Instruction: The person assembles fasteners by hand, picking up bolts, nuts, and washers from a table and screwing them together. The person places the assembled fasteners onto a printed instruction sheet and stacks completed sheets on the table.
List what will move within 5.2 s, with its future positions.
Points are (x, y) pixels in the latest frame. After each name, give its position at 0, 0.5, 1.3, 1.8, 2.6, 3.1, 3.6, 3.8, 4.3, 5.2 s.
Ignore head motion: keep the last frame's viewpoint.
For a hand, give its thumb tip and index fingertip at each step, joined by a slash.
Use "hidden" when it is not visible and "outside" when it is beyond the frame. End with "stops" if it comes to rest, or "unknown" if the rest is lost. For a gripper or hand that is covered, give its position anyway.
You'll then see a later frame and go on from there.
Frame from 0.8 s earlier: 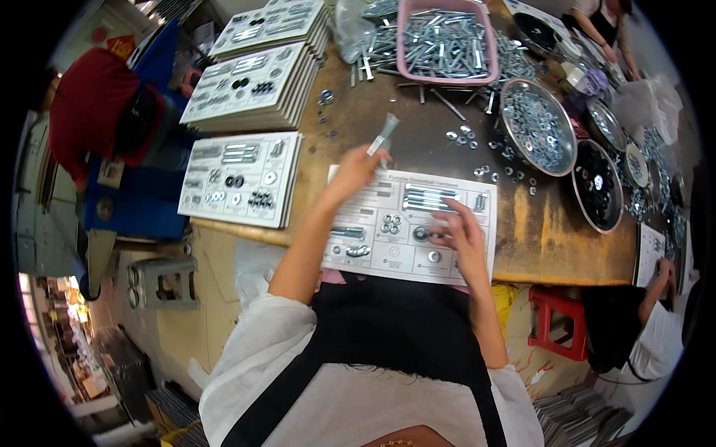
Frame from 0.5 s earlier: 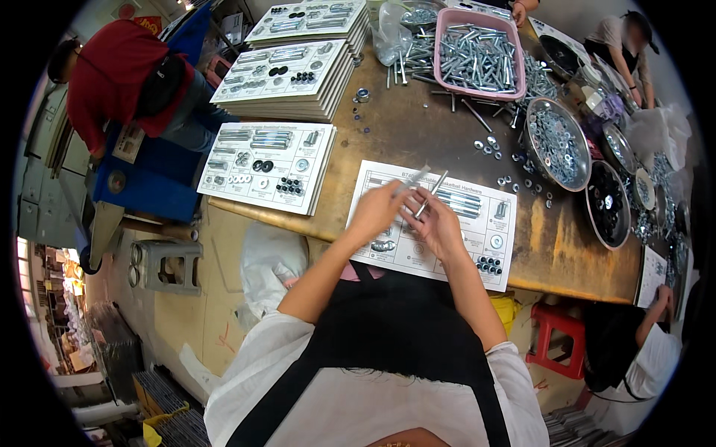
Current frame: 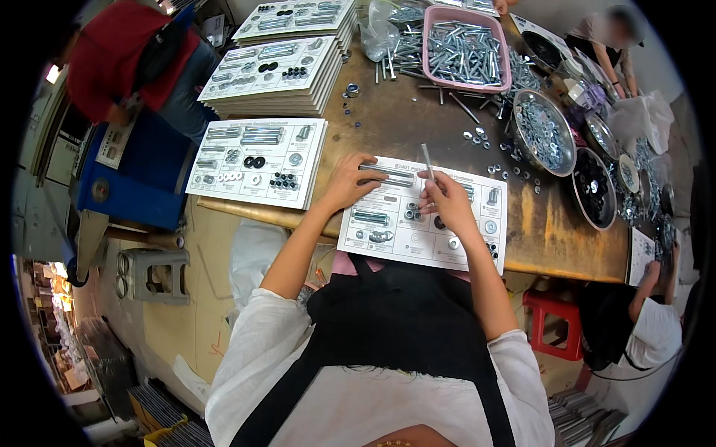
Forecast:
long silver bolt: (428, 167) (377, 183) (390, 180) (384, 179) stops
shorter silver bolt: hidden hidden hidden hidden (387, 137) (367, 193) (375, 196) stops
left hand: (376, 186)/(382, 177) (359, 184)/(356, 165) (378, 181)/(383, 167) (349, 183)/(350, 174) (348, 180)/(353, 180) (348, 178)/(353, 178) (348, 177)/(354, 179) (347, 177)/(354, 180) (342, 178)/(350, 181) (340, 178)/(347, 182)
right hand: (427, 184)/(419, 178) (402, 177)/(399, 170) (429, 174)/(424, 167) (462, 74)/(464, 73) (390, 141)/(389, 134) (364, 199)/(362, 189) (373, 185)/(372, 171) (385, 181)/(385, 166) (417, 152)/(419, 136) (524, 134)/(536, 144)

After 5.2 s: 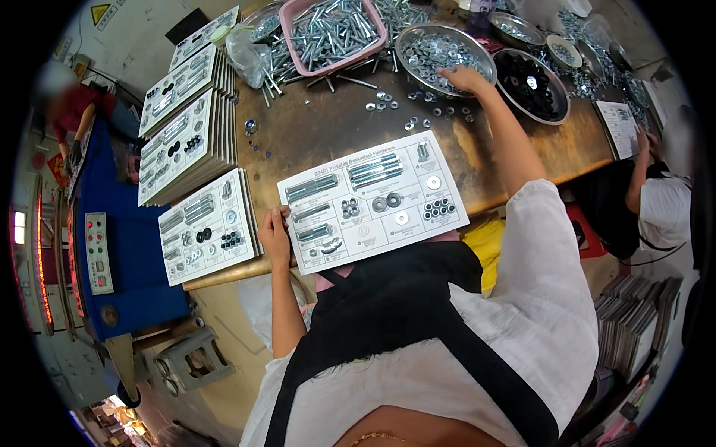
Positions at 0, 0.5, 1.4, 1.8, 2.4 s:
handful of silver washers: hidden hidden (459, 68) (473, 72) (447, 133)
right hand: (432, 71)/(454, 73) (419, 70)/(432, 82) (463, 56)/(460, 51) (480, 59)/(480, 51) (447, 112)/(441, 101)

